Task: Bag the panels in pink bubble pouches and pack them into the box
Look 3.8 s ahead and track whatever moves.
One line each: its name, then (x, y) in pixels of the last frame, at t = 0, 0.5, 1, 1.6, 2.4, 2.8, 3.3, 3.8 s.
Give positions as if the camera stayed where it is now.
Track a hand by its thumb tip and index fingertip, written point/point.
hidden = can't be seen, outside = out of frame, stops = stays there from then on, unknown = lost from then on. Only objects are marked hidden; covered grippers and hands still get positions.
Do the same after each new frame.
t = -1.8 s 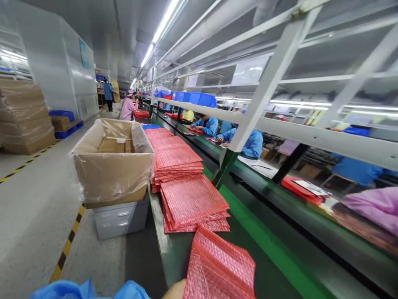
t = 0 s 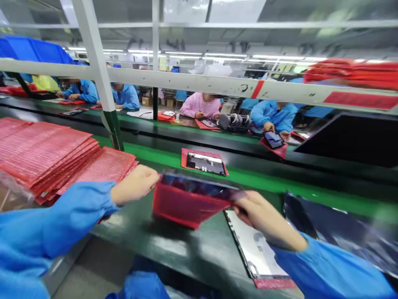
pink bubble pouch: (190, 205) (127, 144) (130, 162) (131, 173) (131, 173) (131, 173) (131, 173) (126, 177)
silver-backed display panel: (206, 164) (206, 164) (198, 160) (188, 158) (257, 224) (239, 209) stops
pink bubble pouch: (204, 161) (204, 161) (197, 159) (188, 155) (264, 227) (249, 213) (233, 199) (233, 199)
right hand: (230, 194)/(242, 218) (148, 159)/(150, 171) (200, 166)/(201, 167) (204, 160)/(205, 165) (267, 255)/(269, 281) unknown

